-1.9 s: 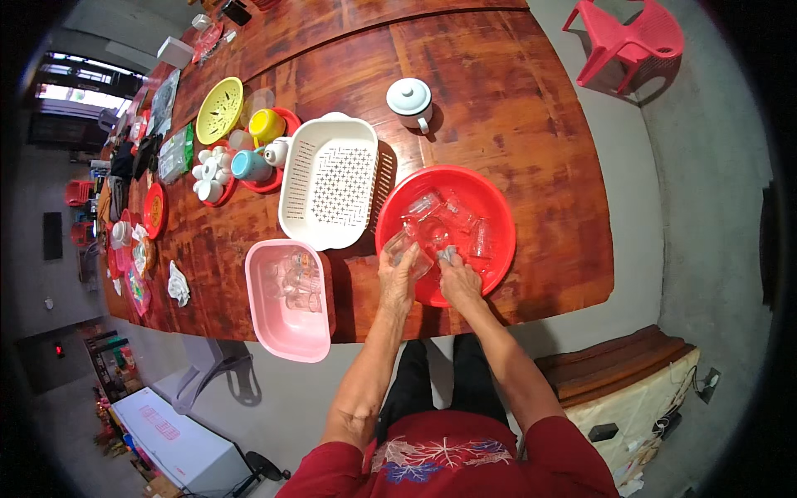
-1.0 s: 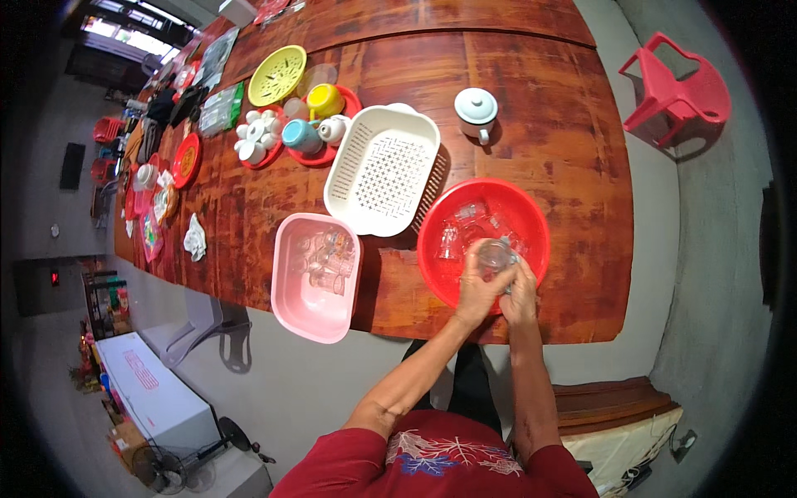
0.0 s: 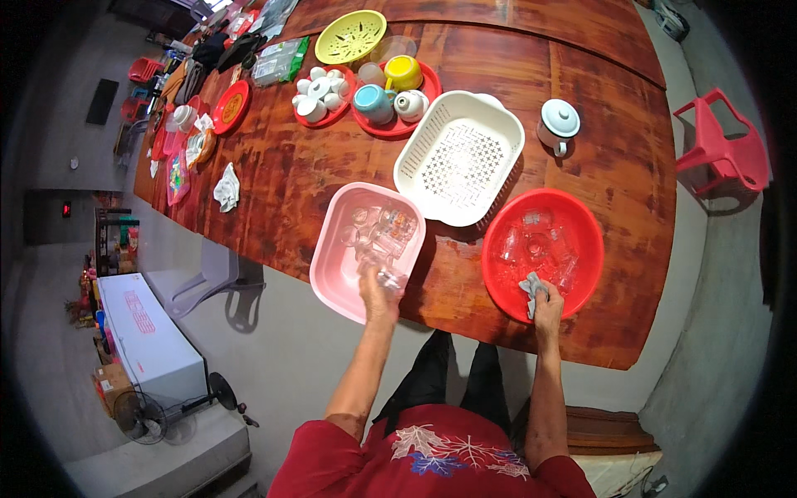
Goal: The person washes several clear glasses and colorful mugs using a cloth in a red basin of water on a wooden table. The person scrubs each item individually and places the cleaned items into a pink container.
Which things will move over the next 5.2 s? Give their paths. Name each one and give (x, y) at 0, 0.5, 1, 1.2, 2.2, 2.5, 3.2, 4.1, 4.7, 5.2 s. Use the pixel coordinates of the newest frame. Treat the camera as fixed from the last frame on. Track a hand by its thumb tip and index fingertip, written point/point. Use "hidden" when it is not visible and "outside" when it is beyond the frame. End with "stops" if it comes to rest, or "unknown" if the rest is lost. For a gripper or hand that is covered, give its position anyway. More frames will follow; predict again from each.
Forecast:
grey-blue washing cloth: (532, 290) (525, 286) (523, 283) (524, 287) (522, 264) (530, 285) (550, 250) (525, 264) (529, 279) (539, 279)
clear drinking glass: (385, 276) (354, 284) (338, 269) (336, 281) (342, 270) stops
clear drinking glass: (537, 247) (537, 247) (537, 247) (537, 247) (537, 247) (530, 249) (537, 270) (520, 276) (529, 257) (526, 277)
left hand: (378, 263)/(379, 257) (351, 265)/(351, 268) (346, 261)/(345, 266) (346, 262)/(341, 264) (518, 264)/(521, 225) (522, 261)/(525, 231) (535, 254)/(539, 248) (514, 253)/(518, 258) (514, 249)/(535, 261) (519, 254)/(533, 258)
right hand: (539, 289)/(535, 283) (531, 293)/(534, 284) (527, 293)/(532, 283) (528, 296)/(533, 288) (521, 279)/(525, 268) (534, 294)/(536, 278) (552, 263)/(555, 249) (519, 280)/(522, 266) (528, 293)/(531, 274) (544, 289)/(551, 274)

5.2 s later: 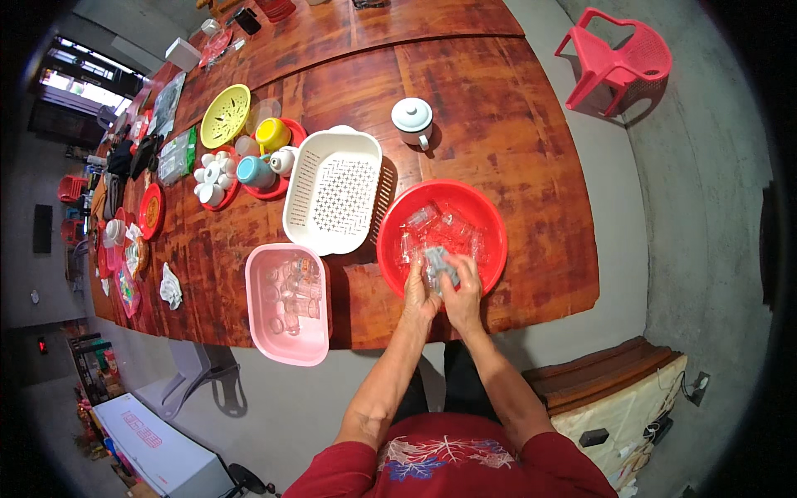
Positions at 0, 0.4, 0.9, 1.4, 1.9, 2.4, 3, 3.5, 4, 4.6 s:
grey-blue washing cloth: (437, 268) (467, 252) (444, 262) (448, 259) (436, 282) (449, 239) (416, 274) (459, 246) (473, 263) (469, 270)
clear drinking glass: (430, 270) (438, 260) (424, 260) (423, 260) (408, 259) (424, 257) (421, 249) (445, 257) (444, 264) (367, 289)
left hand: (416, 253)/(432, 251) (423, 249)/(430, 243) (423, 246)/(421, 252) (423, 248)/(414, 251) (395, 257)/(399, 255) (404, 253)/(431, 255) (398, 248)/(426, 253) (428, 247)/(453, 251) (456, 270)/(437, 246) (391, 296)/(366, 274)
right hand: (447, 275)/(447, 259) (472, 254)/(473, 238) (452, 271)/(450, 256) (456, 250)/(453, 245) (436, 285)/(432, 278) (453, 248)/(455, 232) (427, 289)/(421, 274) (460, 249)/(460, 237) (475, 264)/(475, 254) (470, 269)/(469, 261)

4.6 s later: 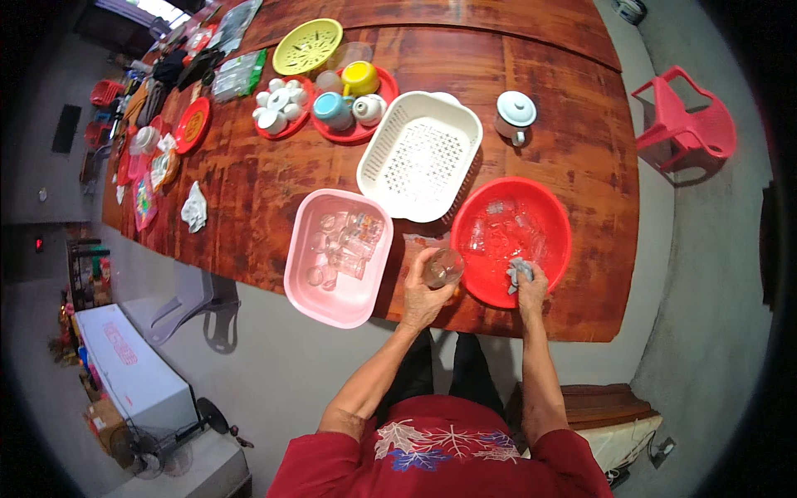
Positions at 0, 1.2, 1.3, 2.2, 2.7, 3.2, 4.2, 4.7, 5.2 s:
grey-blue washing cloth: (517, 273) (508, 275) (510, 274) (495, 260) (490, 251) (507, 261) (503, 265) (518, 226) (517, 252)
clear drinking glass: (442, 268) (331, 289) (333, 288) (341, 289) stops
clear drinking glass: (477, 235) (477, 235) (477, 235) (471, 235) (476, 249) (483, 255) (476, 249) (504, 256) (499, 258)
left hand: (456, 280)/(439, 251) (344, 284)/(320, 290) (345, 284)/(319, 292) (479, 253)/(459, 226) (474, 245)/(485, 245) (481, 238)/(487, 240) (465, 221)/(481, 230) (498, 226)/(509, 223) (492, 229)/(502, 231)
right hand: (518, 272)/(519, 264) (511, 279)/(516, 267) (511, 280)/(516, 268) (497, 277)/(495, 265) (497, 265)/(497, 246) (508, 272)/(511, 255) (502, 275)/(504, 259) (522, 233)/(526, 221) (522, 259)/(525, 247)

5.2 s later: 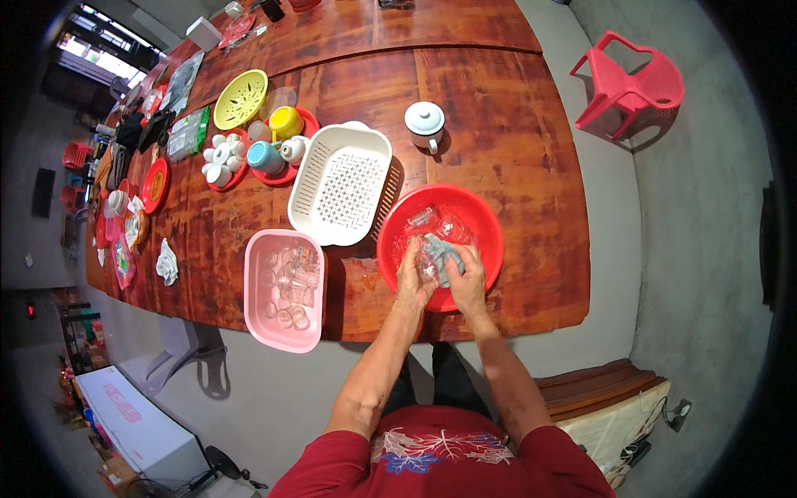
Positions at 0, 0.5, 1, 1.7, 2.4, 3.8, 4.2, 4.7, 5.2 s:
grey-blue washing cloth: (442, 255) (432, 260) (422, 266) (435, 264) (429, 280) (439, 272) (430, 276) (458, 256) (467, 273)
clear drinking glass: (427, 264) (406, 258) (409, 254) (412, 252) (408, 259) (419, 248) (407, 255) (429, 249) (401, 267)
left hand: (413, 238)/(426, 238) (381, 239)/(409, 247) (390, 240)/(420, 242) (404, 240)/(405, 237) (391, 239)/(402, 240) (412, 238)/(415, 232) (416, 249)/(406, 240) (446, 257)/(428, 235) (395, 257)/(395, 252)
right hand: (449, 261)/(450, 249) (432, 279)/(431, 270) (432, 280)/(427, 261) (444, 269)/(442, 259) (432, 278)/(427, 270) (441, 274)/(441, 257) (438, 283)/(434, 263) (461, 259)/(455, 244) (472, 273)/(468, 260)

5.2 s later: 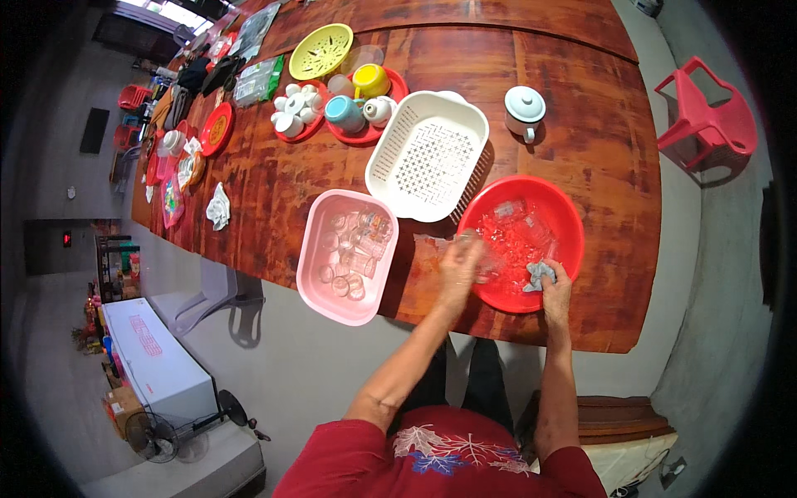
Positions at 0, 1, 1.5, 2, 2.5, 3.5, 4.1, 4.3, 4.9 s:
grey-blue washing cloth: (538, 275) (526, 276) (522, 259) (515, 268) (507, 277) (491, 265) (495, 249) (497, 275) (503, 263)
clear drinking glass: (478, 256) (361, 282) hidden hidden hidden hidden hidden hidden hidden
clear glass mug: (536, 232) (536, 232) (536, 232) (528, 223) (528, 233) (489, 250) (482, 255) (480, 255) (493, 252)
left hand: (475, 245)/(474, 239) (372, 287)/(360, 276) (391, 261)/(384, 247) (524, 237)/(544, 218) (522, 248)/(526, 210) (474, 238)/(489, 243) (470, 233)/(483, 238) (472, 234)/(483, 237) (483, 232)/(495, 238)
right hand: (542, 276)/(541, 261) (536, 281)/(535, 264) (502, 279)/(507, 257) (499, 292)/(501, 285) (513, 284)/(515, 273) (500, 267)/(506, 256) (491, 270)/(498, 250) (503, 281)/(506, 267) (509, 277)/(510, 266)

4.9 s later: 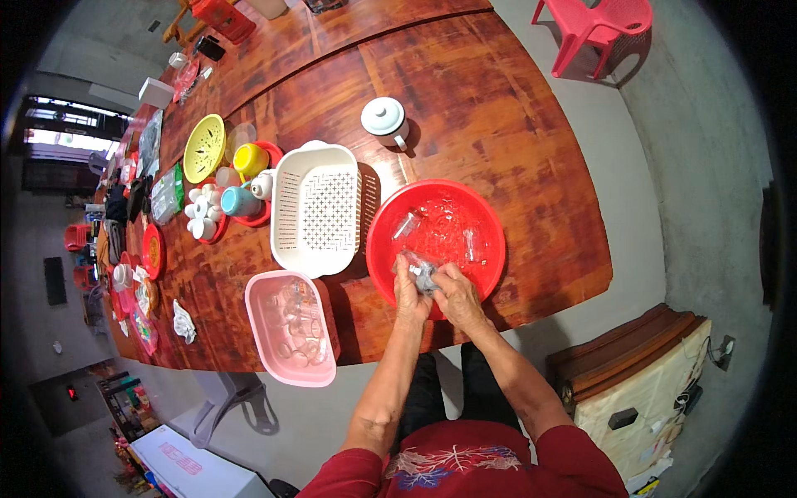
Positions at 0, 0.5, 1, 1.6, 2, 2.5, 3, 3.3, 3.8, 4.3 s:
grey-blue washing cloth: (425, 278) (421, 270) (429, 254) (395, 270) (431, 246) (414, 277) (413, 253) (444, 251) (457, 260) (465, 275)
clear glass mug: (416, 269) (411, 262) (402, 264) (406, 263) (412, 277) (416, 266) (434, 268) (451, 269) (420, 261) (425, 244)
left hand: (396, 256)/(413, 255) (398, 251)/(404, 250) (386, 253)/(395, 245) (388, 263)/(407, 254) (407, 269)/(405, 259) (435, 276)/(398, 248) (458, 283)/(403, 240) (468, 293)/(413, 237) (397, 250)/(418, 243) (440, 242)/(412, 238)
right hand: (438, 287)/(433, 277) (433, 281)/(431, 273) (431, 276)/(435, 259) (408, 278)/(412, 262) (432, 256)/(436, 240) (431, 290)/(417, 280) (427, 247)/(416, 240) (437, 236)/(429, 238) (459, 255)/(452, 242) (461, 280)/(457, 267)

